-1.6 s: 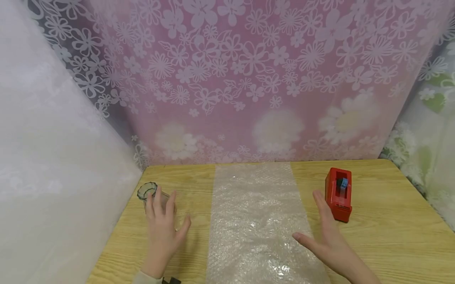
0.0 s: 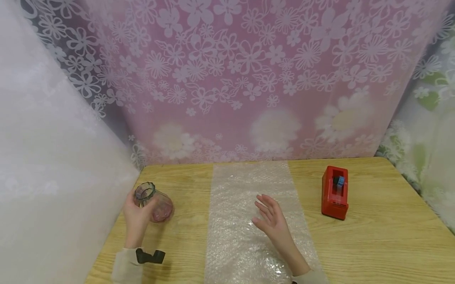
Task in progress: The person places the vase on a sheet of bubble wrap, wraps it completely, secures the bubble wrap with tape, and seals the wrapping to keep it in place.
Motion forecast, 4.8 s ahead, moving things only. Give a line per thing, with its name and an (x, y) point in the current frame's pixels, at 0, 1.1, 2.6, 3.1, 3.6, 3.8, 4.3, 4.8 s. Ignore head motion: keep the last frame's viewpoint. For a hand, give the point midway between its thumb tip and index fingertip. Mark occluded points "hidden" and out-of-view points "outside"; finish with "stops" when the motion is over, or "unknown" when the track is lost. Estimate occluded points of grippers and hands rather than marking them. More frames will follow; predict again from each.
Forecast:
blue and purple glass vase: (156, 203) (162, 198) (214, 211) (231, 213) (244, 218) (247, 218) (249, 218) (250, 219)
left hand: (155, 191) (166, 185) (220, 198) (237, 199) (251, 204) (253, 205) (251, 201) (243, 202)

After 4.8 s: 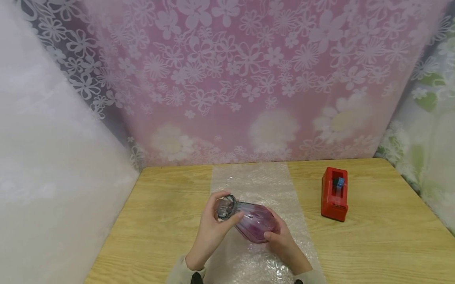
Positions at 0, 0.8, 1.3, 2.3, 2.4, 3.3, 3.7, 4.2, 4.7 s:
blue and purple glass vase: (249, 220) (257, 232) (259, 235) stops
left hand: (241, 203) (244, 226) (245, 230) (247, 235) (247, 236) (280, 257) (283, 260) (283, 253) (282, 255)
right hand: (264, 218) (274, 226) (276, 231) (278, 233) stops

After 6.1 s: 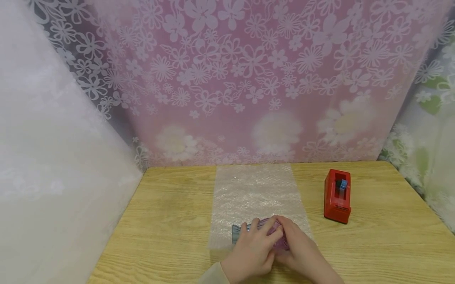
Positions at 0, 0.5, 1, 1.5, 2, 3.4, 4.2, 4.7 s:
right hand: (277, 234) (277, 235) (275, 237) (275, 242) (275, 244) (277, 237) stops

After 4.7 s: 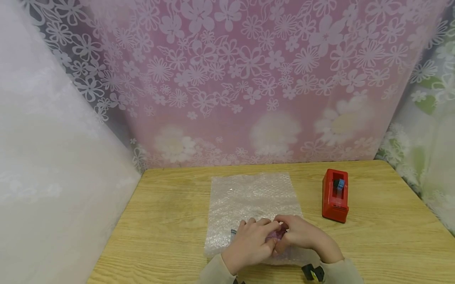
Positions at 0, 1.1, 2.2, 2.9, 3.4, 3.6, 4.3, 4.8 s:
left hand: (281, 236) (280, 228) (277, 246) (277, 233) (279, 230) (279, 231) (279, 242) (276, 243)
right hand: (278, 240) (278, 238) (276, 231) (273, 227) stops

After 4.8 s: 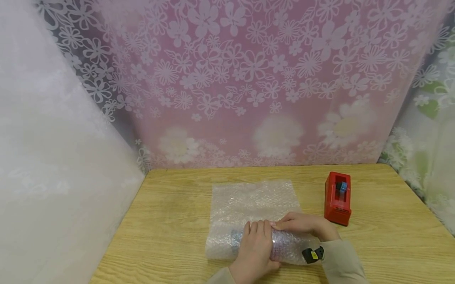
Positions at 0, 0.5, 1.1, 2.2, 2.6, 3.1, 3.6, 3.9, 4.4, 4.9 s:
blue and purple glass vase: (260, 242) (260, 243) (260, 243) (259, 245) (260, 243) (260, 243) (259, 247) (260, 249) (259, 251) (261, 253)
bubble wrap sheet: (257, 223) (256, 224) (257, 225) (257, 225) (257, 225) (259, 225) (259, 230) (259, 232) (257, 234) (257, 236)
right hand: (276, 228) (274, 227) (277, 217) (278, 221) (277, 217) (287, 235) (278, 249) (279, 253) (278, 251) (277, 248)

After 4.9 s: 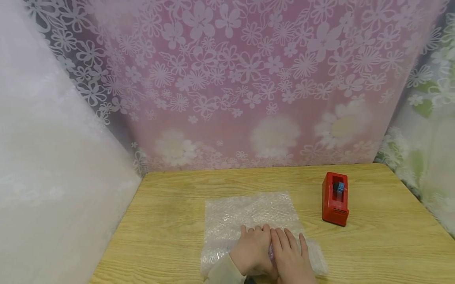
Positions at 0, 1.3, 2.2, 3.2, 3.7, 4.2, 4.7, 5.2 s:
left hand: (279, 254) (276, 252) (274, 247) (270, 247) (269, 247) (272, 248) stops

